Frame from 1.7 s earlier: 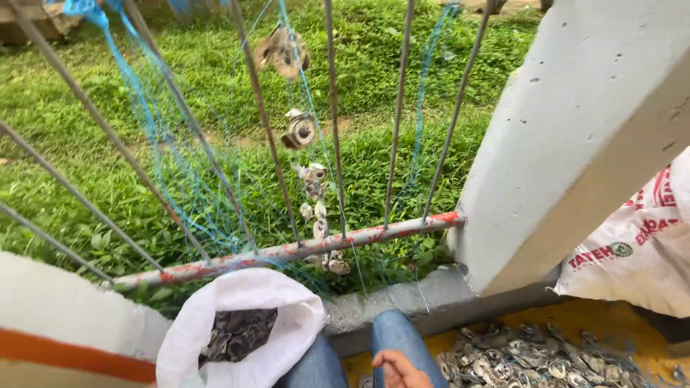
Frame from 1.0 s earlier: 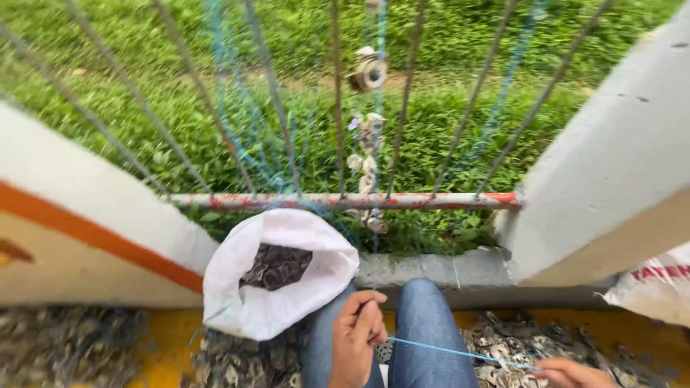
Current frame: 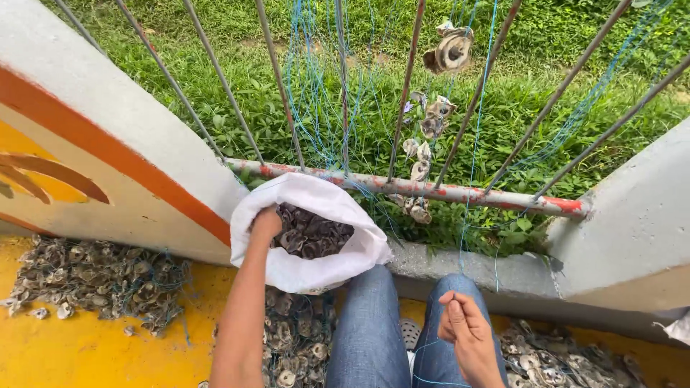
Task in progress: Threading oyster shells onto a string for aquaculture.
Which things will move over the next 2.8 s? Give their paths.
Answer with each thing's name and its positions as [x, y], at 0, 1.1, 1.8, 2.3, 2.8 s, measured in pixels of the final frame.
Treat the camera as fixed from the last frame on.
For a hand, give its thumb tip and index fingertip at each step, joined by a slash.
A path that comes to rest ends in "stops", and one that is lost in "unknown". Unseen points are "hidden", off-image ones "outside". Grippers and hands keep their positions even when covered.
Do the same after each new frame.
blue nylon string: [470, 189] [471, 202] [457, 210] [508, 253] [656, 235]
small pale oyster shell: hidden hidden [327, 250] [394, 273] [408, 288]
left hand: [276, 210]/[270, 196] [300, 223]/[292, 206] [338, 260]/[333, 244] [384, 277]/[380, 249] [422, 297]/[408, 278]
right hand: [454, 306]/[442, 301] [453, 305]/[439, 301] [437, 328]/[427, 322] [519, 373]/[511, 366] [485, 303]/[490, 294]

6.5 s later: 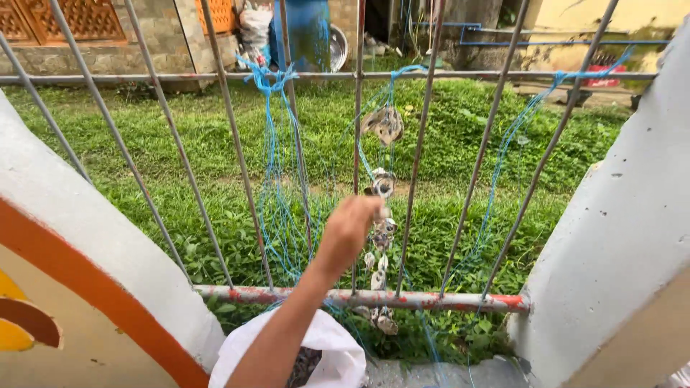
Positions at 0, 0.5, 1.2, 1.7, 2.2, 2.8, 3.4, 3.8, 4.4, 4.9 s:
blue nylon string: [415, 307] [418, 246] [447, 175] [406, 120] [392, 82] [395, 80] [412, 162] [393, 203] [382, 239] [395, 262]
small pale oyster shell: [381, 210] [377, 109] [384, 106] [385, 110] [385, 101] [390, 108] [384, 102] [386, 100] [386, 116] [386, 116]
left hand: [373, 213]/[380, 201] [374, 109]/[377, 102] [381, 100]/[382, 95] [373, 102]/[382, 96] [388, 89]/[390, 89] [383, 94]/[385, 93] [385, 95]/[385, 95] [381, 100]/[389, 96] [371, 127]/[368, 108] [390, 357]/[399, 361]

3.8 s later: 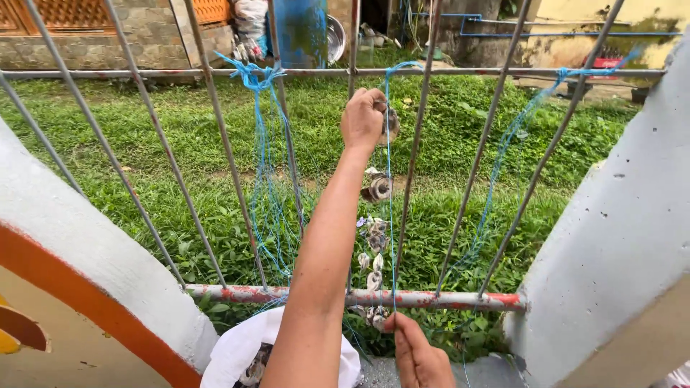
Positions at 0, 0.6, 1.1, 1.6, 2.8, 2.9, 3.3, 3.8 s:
blue nylon string: [391, 216] [380, 249] [394, 274] [379, 324] [417, 331] [398, 345] [453, 321] [485, 313]
small pale oyster shell: [383, 108] [390, 125] stops
broad tan oyster shell: hidden hidden hidden hidden [276, 364] [278, 369] outside outside
left hand: [377, 108]/[386, 104] [368, 137]/[364, 117] [390, 375]/[398, 379] [368, 369]/[379, 376] [268, 369]/[260, 360] [280, 373]/[283, 362] [324, 383]/[357, 372] outside
right hand: [401, 334]/[393, 323] [379, 369]/[375, 354] outside outside outside outside outside outside

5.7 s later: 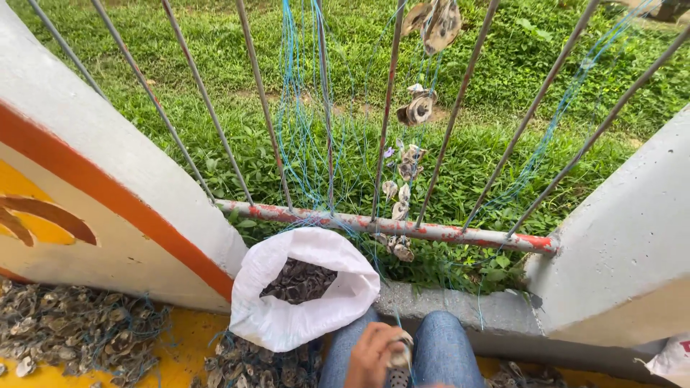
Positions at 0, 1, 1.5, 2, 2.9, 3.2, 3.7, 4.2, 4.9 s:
blue nylon string: [383, 275] [455, 244] [460, 252] [472, 143] [455, 97] [440, 99] [439, 72] [437, 123] [420, 197]
broad tan oyster shell: [399, 350] [414, 128] [417, 120] [403, 121] [406, 116] [404, 121] [407, 113] [413, 116] [419, 113]
left hand: [399, 350]/[402, 335] [406, 133]/[417, 119] [414, 127]/[416, 113] [404, 115]/[407, 113] [407, 116]/[409, 112] [409, 115]/[411, 116] [413, 107]/[411, 110] [416, 112]/[414, 107] [420, 111]/[422, 105]

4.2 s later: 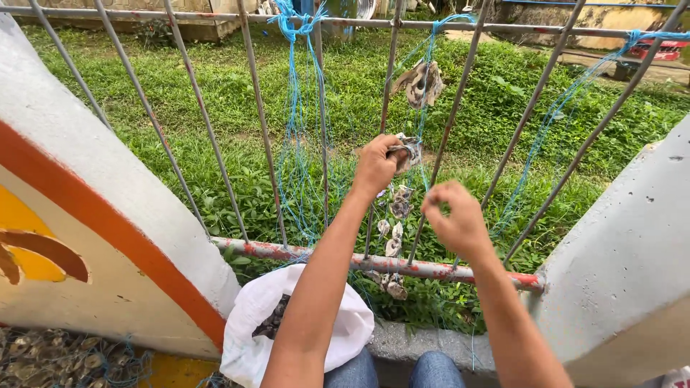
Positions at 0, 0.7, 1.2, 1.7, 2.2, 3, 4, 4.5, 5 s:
blue nylon string: [422, 162] [409, 229] [412, 226] [407, 249] [414, 269] [398, 329] [369, 337] [483, 258] [506, 289]
broad tan oyster shell: [400, 155] [406, 152] [411, 165] [401, 157] stops
greenish-gray oyster shell: hidden hidden hidden hidden hidden hidden [291, 315] [330, 325] [370, 341]
left hand: [403, 151]/[401, 147] [406, 151]/[408, 145] [418, 149]/[422, 143] [389, 156]/[380, 146] [412, 354]/[418, 360] [329, 324]/[332, 321] [289, 312]/[287, 307] [330, 332]/[327, 322] [372, 352]/[369, 339]
right hand: [429, 204]/[427, 204] [404, 336]/[400, 316] [406, 325]/[404, 303] [412, 334]/[409, 319] [411, 380]/[402, 372] outside outside outside [418, 363]/[417, 355]

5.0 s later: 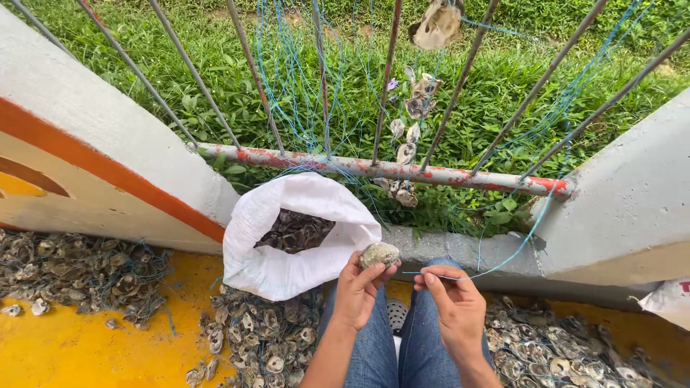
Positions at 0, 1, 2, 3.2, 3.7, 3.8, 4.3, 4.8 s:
blue nylon string: [544, 205] [461, 213] [442, 229] [478, 215] [451, 118] [448, 104] [442, 82] [432, 159]
greenish-gray oyster shell: [379, 255] [400, 292] [393, 160] [405, 141] stops
left hand: [381, 266]/[378, 252] [399, 291]/[394, 277] [393, 165]/[394, 154] [393, 144]/[404, 125] [401, 146]/[409, 134] [399, 148]/[409, 134] [396, 147]/[408, 131] [393, 148]/[406, 128]
right hand: [430, 278]/[429, 270] [412, 287]/[404, 289] [536, 323]/[531, 310] [521, 307]/[520, 299] [457, 150]/[457, 144] [440, 131]/[439, 126] [421, 115]/[415, 124] [446, 198]/[435, 182]

